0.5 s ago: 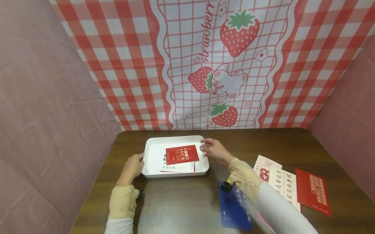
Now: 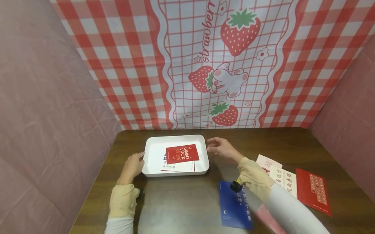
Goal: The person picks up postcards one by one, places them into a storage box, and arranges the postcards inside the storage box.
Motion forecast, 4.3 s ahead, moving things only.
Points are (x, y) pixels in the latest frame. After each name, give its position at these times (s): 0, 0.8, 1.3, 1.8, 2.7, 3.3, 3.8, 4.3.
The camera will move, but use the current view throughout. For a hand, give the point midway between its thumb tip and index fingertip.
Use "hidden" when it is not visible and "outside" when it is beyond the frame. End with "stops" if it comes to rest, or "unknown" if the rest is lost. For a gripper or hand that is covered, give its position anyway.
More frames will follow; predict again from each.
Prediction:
right hand: (211, 145) (217, 153) (221, 161) (225, 170) (229, 178) (230, 189) (231, 190) (232, 193)

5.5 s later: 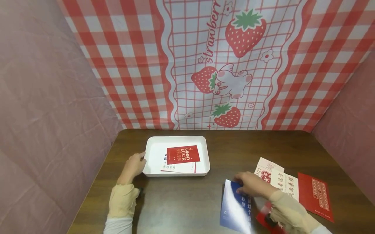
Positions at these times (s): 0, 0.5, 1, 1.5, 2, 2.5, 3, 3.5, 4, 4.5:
blue postcard with white text: (236, 206) (234, 207) (232, 206) (230, 203) (229, 199) (226, 191) (222, 177) (221, 167) (217, 159) (211, 153)
right hand: (237, 188) (243, 187) (242, 186) (242, 184) (242, 181) (241, 176) (240, 168) (239, 161) (235, 155) (230, 149)

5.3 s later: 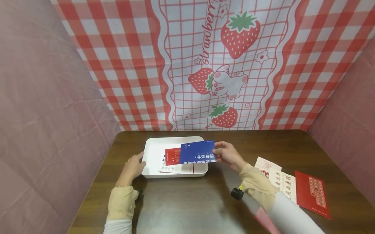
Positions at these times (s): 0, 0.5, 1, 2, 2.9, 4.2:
blue postcard with white text: (198, 152) (189, 156) (175, 159) stops
right hand: (216, 149) (206, 150) (200, 153) (206, 152) (216, 150) (238, 153)

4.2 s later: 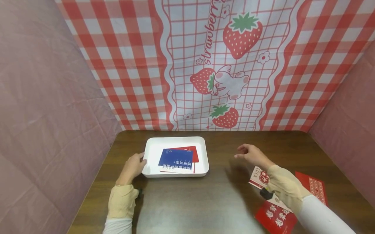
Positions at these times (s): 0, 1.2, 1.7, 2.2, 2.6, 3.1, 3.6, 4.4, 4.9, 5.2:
white GOOD LUCK postcard with red emblem: (262, 177) (262, 177) (262, 177) (264, 174) (265, 175) (265, 173) (261, 167) (255, 161) (253, 158) (252, 156)
right hand: (239, 153) (256, 163) (261, 167) (261, 167) (264, 166) (265, 162) (265, 151) (265, 149) (265, 147) (264, 146)

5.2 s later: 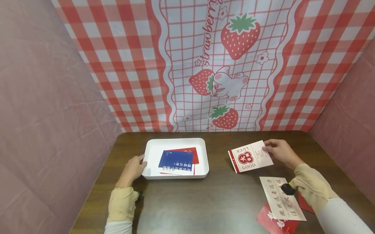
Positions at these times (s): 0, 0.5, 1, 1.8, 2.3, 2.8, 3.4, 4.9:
white GOOD LUCK postcard with red emblem: (251, 157) (248, 153) (242, 150) (227, 149) (214, 151) (199, 157) (189, 163) (183, 166)
right hand: (264, 146) (264, 144) (259, 143) (245, 142) (231, 144) (216, 149) (207, 155) (216, 156)

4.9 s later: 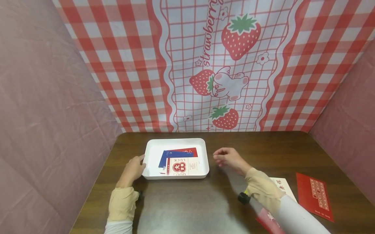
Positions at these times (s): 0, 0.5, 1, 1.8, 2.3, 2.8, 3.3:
right hand: (216, 156) (221, 158) (228, 160) (237, 161) (242, 162) (252, 165) (258, 171)

